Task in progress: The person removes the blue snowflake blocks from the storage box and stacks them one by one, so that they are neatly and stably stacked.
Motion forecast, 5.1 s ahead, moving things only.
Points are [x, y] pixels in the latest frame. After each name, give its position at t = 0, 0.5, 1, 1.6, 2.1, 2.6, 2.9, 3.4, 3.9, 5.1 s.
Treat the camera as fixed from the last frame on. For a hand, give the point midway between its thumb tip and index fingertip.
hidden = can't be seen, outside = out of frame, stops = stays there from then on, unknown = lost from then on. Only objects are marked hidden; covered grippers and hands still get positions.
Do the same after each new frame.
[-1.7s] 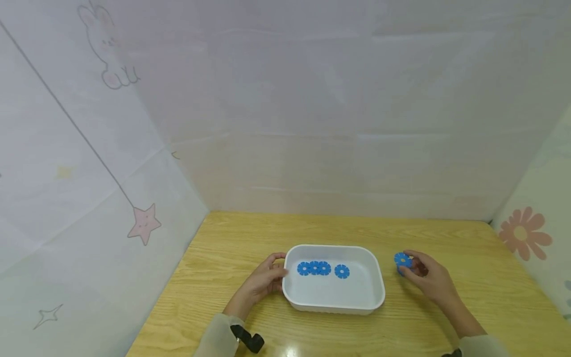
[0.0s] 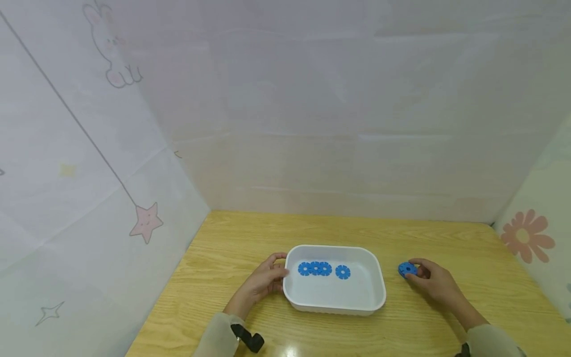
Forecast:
right hand: [400, 270] [400, 269] [400, 269] [401, 266] [392, 248] [359, 247] [349, 248] [333, 257] [323, 265] [330, 272]

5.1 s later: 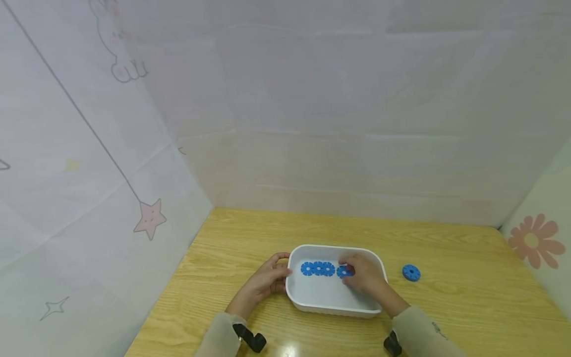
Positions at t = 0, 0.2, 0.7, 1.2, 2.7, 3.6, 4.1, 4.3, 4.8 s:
blue snowflake block: [344, 272] [343, 272] [342, 274] [341, 274] [347, 260] [395, 255] [409, 259] [411, 261] [415, 264]
right hand: [334, 272] [334, 272] [335, 274] [333, 275] [340, 261] [387, 255] [400, 258] [403, 260] [407, 263]

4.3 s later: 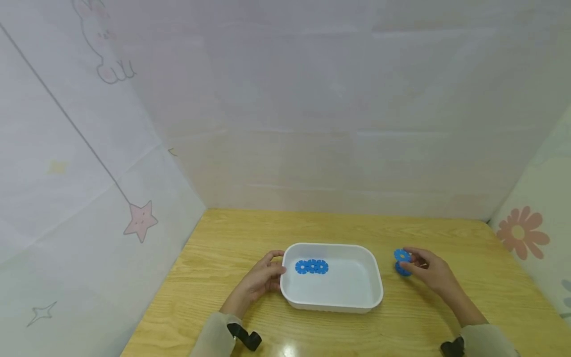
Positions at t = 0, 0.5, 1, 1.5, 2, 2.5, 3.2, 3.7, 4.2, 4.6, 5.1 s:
right hand: [395, 255] [399, 259] [400, 263] [399, 266] [398, 266] [398, 267] [397, 266] [398, 250] [361, 246] [337, 251] [323, 257]

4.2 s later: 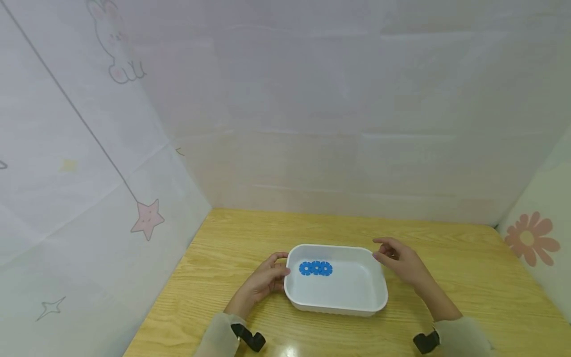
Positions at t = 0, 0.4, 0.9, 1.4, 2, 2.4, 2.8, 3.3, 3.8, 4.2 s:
blue snowflake block: [326, 269] [326, 269] [326, 269] [326, 269] [325, 269] [325, 269] [328, 272] [330, 270] [337, 265] [348, 264]
right hand: [366, 248] [341, 253] [327, 259] [320, 264] [318, 269] [318, 270] [318, 273] [322, 273] [329, 267] [339, 265]

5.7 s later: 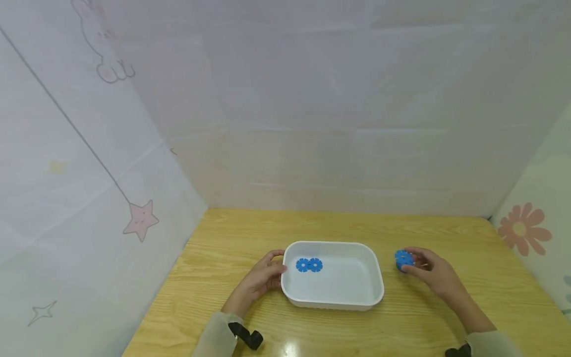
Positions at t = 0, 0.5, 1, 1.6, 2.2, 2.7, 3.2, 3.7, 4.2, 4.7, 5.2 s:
right hand: [396, 257] [402, 259] [400, 261] [398, 263] [399, 263] [399, 264] [401, 254] [366, 242] [335, 247] [317, 256] [309, 264]

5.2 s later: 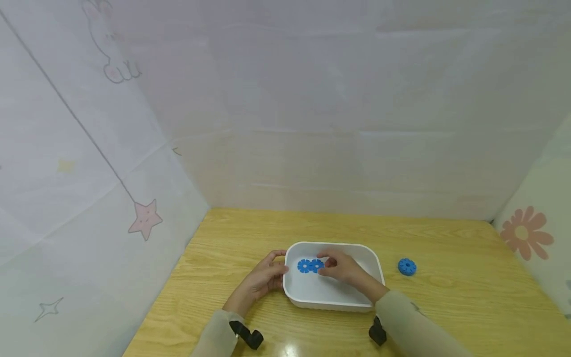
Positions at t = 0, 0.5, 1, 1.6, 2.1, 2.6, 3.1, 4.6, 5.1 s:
blue snowflake block: [317, 266] [316, 266] [317, 268] [320, 266] [326, 263] [347, 259] [370, 259] [412, 262] [412, 264]
right hand: [310, 265] [307, 265] [308, 269] [311, 268] [318, 264] [338, 260] [362, 260] [404, 262] [404, 264]

